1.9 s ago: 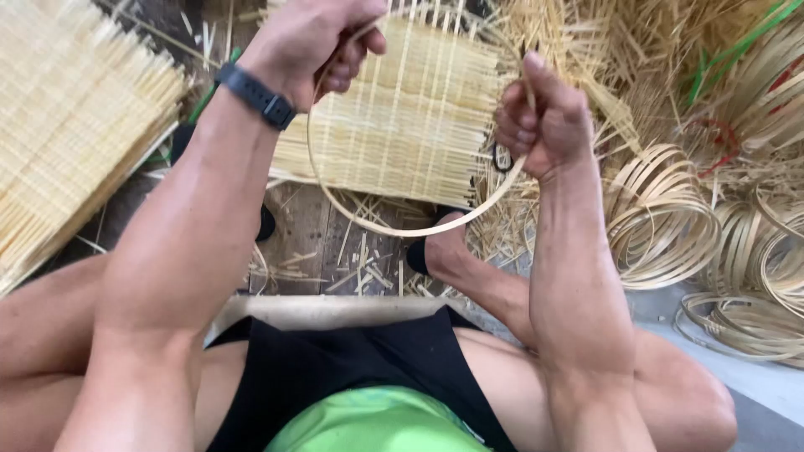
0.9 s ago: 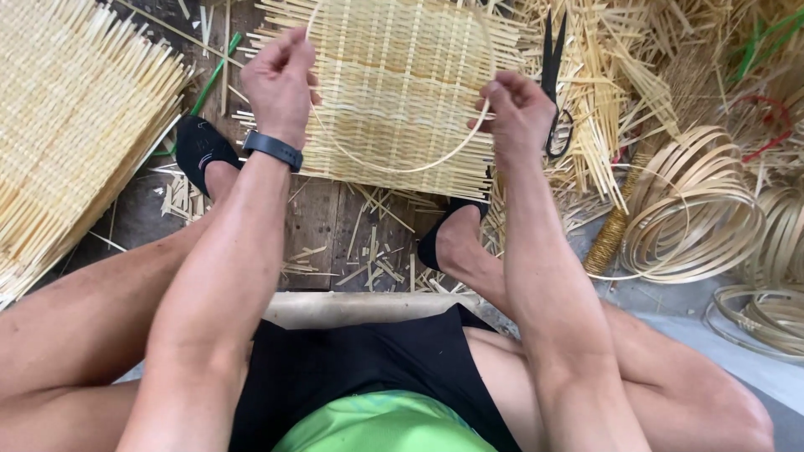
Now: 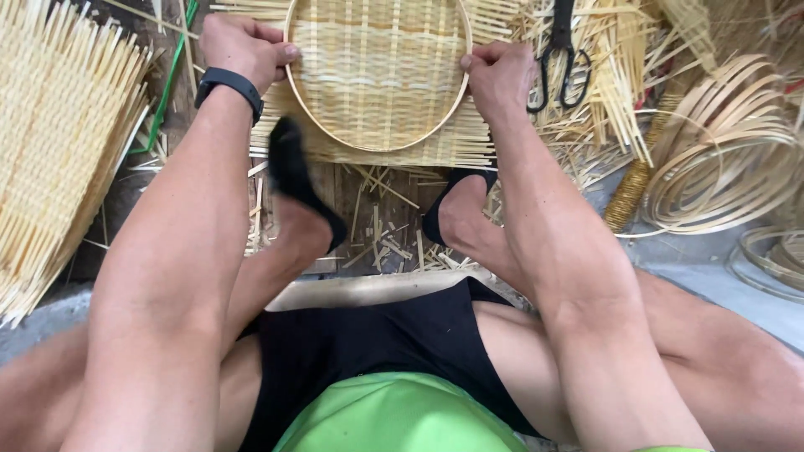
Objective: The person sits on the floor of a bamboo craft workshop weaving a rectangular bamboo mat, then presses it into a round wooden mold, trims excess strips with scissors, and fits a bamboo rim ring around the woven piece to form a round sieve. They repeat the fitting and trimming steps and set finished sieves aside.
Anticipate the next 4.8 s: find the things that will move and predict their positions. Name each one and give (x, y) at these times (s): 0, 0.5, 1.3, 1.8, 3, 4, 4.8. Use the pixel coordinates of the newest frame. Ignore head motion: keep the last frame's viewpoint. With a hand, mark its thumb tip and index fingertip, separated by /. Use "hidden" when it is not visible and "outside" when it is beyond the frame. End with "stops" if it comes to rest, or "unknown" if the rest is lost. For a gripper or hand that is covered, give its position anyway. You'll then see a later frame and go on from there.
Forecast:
bamboo rim ring: (378, 56) (380, 62) (380, 41) (388, 81) (372, 77) (364, 101) (365, 59)
woven bamboo mat: (378, 65) (378, 65) outside (385, 27) (377, 47) (365, 91) (362, 33)
black scissors: (560, 48) (560, 48) (560, 48) (560, 48) (560, 48) (560, 48) (519, 59)
right hand: (468, 55)/(478, 51) (466, 67)/(468, 67) (356, 133)/(343, 86) outside outside/(433, 27) outside (503, 120)/(529, 104)

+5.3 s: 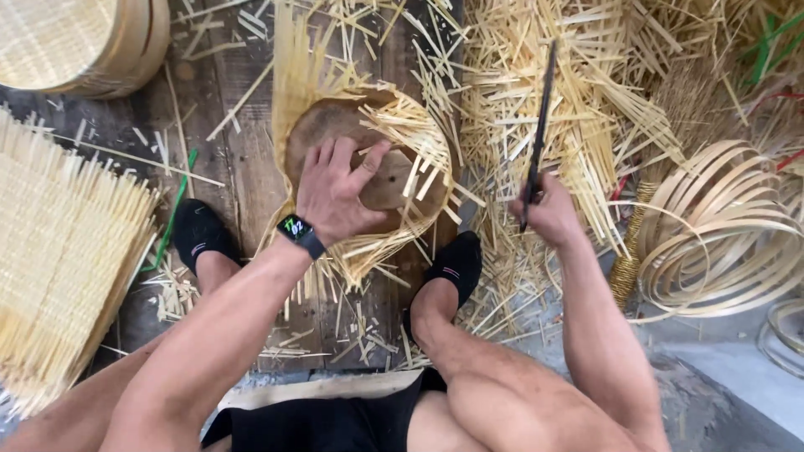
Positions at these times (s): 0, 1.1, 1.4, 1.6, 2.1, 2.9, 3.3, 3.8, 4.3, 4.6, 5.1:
woven bamboo mat: (371, 144) (369, 150) (375, 151) (372, 151) (372, 155) (350, 146) (339, 155) (343, 141) (330, 147) (328, 139) (350, 132)
round wooden mold: (367, 169) (370, 171) (378, 176) (378, 179) (379, 180) (370, 190) (369, 194) (376, 194) (372, 199) (368, 201) (354, 201)
black scissors: (536, 151) (489, 210) (482, 176) (465, 156) (473, 150) (443, 150) (438, 145) (444, 142) stops
left hand: (388, 212)/(387, 142) (410, 191)/(355, 141) (392, 209)/(359, 151) (393, 210)/(364, 147) (372, 221)/(384, 156) (395, 238)/(395, 176) (391, 251)/(402, 197) (397, 228)/(354, 154) (374, 238)/(380, 155) (371, 235)/(383, 156) (408, 227)/(376, 169)
right hand: (511, 199)/(524, 189) (485, 238)/(518, 241) (495, 202)/(516, 202) (481, 185)/(509, 176) (490, 162)/(507, 168) (487, 159)/(494, 164) (493, 162)/(498, 167) (494, 150)/(498, 162) (479, 152)/(493, 147) (491, 160)/(502, 171) (475, 170)/(495, 168)

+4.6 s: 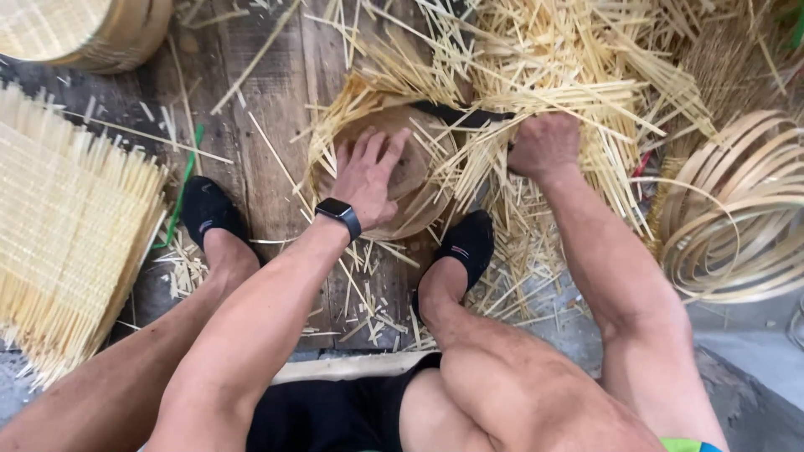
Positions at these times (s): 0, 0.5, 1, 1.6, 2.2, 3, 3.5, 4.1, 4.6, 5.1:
bamboo rim ring: hidden (375, 170) (373, 159) (379, 167) (376, 162) (378, 167) (374, 169) (392, 162) (399, 173) (402, 177)
woven bamboo mat: (349, 107) (371, 99) (382, 92) hidden hidden hidden hidden hidden hidden hidden
round wooden mold: (388, 171) (375, 170) (373, 159) (379, 167) (376, 162) (380, 167) (375, 169) (392, 162) (399, 176) (404, 180)
black scissors: (471, 118) (467, 119) (465, 121) (460, 141) (461, 119) (484, 130) (546, 114) (603, 178) (552, 135) (552, 135)
left hand: (392, 206)/(404, 124) (429, 198)/(397, 137) (423, 168)/(350, 120) (423, 176)/(368, 119) (419, 182)/(371, 118) (389, 213)/(421, 151) (395, 209)/(411, 150) (411, 191)/(379, 135) (417, 97)/(408, 86) (438, 114)/(424, 106)
right hand: (516, 131)/(528, 142) (500, 140)/(521, 138) (503, 151)/(530, 138) (493, 167)/(517, 153) (484, 138)/(513, 141) (519, 145)/(535, 155) (537, 132)/(544, 149) (594, 186)/(593, 193) (483, 169)/(490, 162) (468, 169)/(477, 170)

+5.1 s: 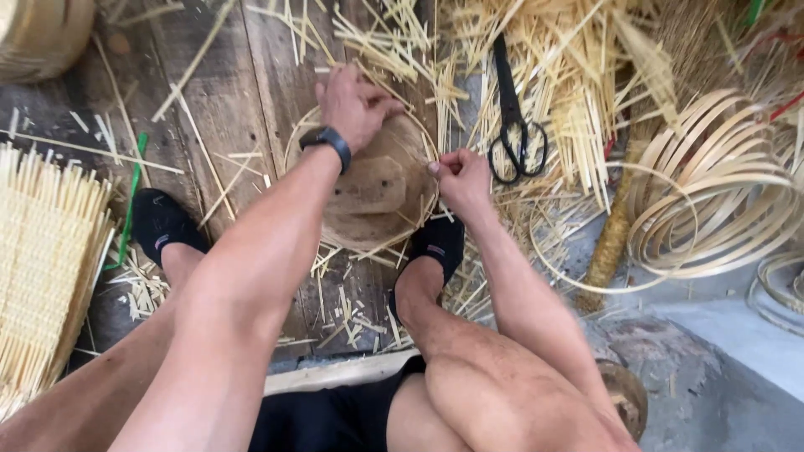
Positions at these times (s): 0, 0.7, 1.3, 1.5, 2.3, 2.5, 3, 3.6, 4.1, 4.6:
bamboo rim ring: (364, 176) (368, 186) (371, 153) (367, 145) (356, 171) (369, 176) (321, 178) (302, 145) outside outside
woven bamboo mat: hidden hidden hidden hidden hidden hidden (321, 178) (302, 145) outside outside
round wooden mold: (367, 178) (366, 189) (369, 157) (365, 149) (364, 184) (376, 187) (497, 176) (506, 145) (514, 149) (515, 153)
left hand: (399, 108)/(384, 99) (310, 143)/(299, 139) (321, 200)/(327, 195) (339, 210)/(341, 204) (304, 154)/(326, 131) (318, 138)/(334, 140) (228, 134)/(249, 142) (353, 222)/(366, 192) outside/(12, 69) outside
right hand: (433, 166)/(442, 165) (441, 189)/(448, 189) (427, 203)/(425, 198) (420, 205)/(420, 196) (347, 226)/(378, 165) (365, 228)/(386, 162) (498, 192)/(547, 131) (482, 166)/(519, 102) (489, 168)/(528, 100) (492, 168)/(530, 102)

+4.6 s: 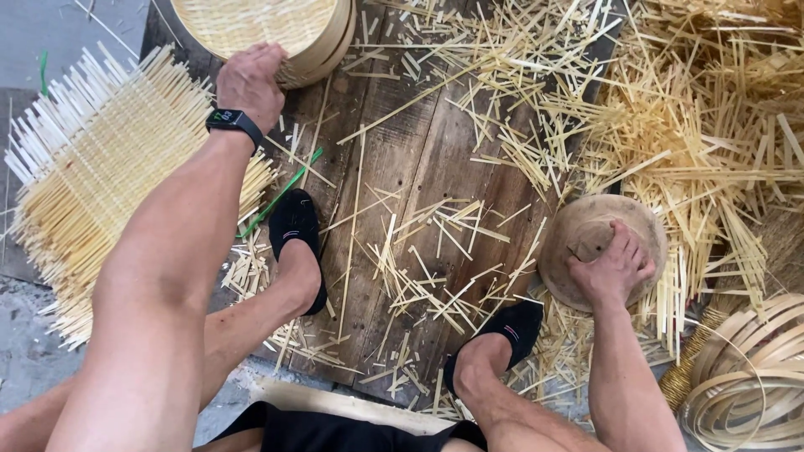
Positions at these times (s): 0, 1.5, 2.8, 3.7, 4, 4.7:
round wooden mold: (602, 254) (460, 197) (470, 201) hidden hidden hidden
woven bamboo mat: (119, 169) (145, 133) (145, 118) (480, 192) (477, 188) (488, 182)
bamboo rim ring: (691, 383) (691, 383) (691, 383) (691, 383) (691, 383) (733, 433)
left hand: (261, 68)/(280, 52) (202, 190)/(195, 182) (182, 127)/(176, 125) (443, 222)/(424, 180) (446, 254)/(490, 219) (473, 274)/(513, 224)
right hand: (567, 262)/(617, 223) (511, 237)/(504, 235) (582, 239)/(558, 230) (553, 240)/(559, 228) (552, 238)/(558, 229) outside

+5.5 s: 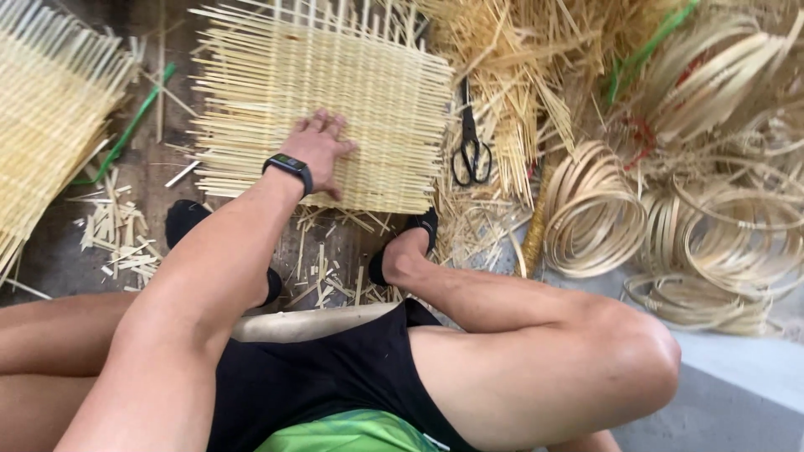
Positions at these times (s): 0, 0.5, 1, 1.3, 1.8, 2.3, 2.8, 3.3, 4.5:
woven bamboo mat: (327, 110) (328, 130) (328, 130) (328, 130) (328, 130) (328, 130) (328, 130) (328, 130) (351, 127)
bamboo rim ring: (510, 167) (469, 104) (370, 115) (347, 116) (342, 137) (341, 137) (347, 140) (337, 155) (350, 160)
left hand: (339, 202)/(356, 143) (339, 16)/(361, 17) (263, 46)/(271, 81) (261, 69)/(262, 76) (273, 128)/(269, 119) (272, 127)/(268, 123) (278, 133)/(274, 128) (267, 128)/(263, 122) (362, 82)/(349, 99)
right hand: (560, 263)/(557, 257) (629, 13)/(573, 39) (488, 42)/(492, 87) (437, 120)/(440, 113) (414, 139)/(417, 131) (414, 137)/(417, 132) (418, 138)/(420, 134) (388, 159)/(407, 136) (383, 102)/(380, 98)

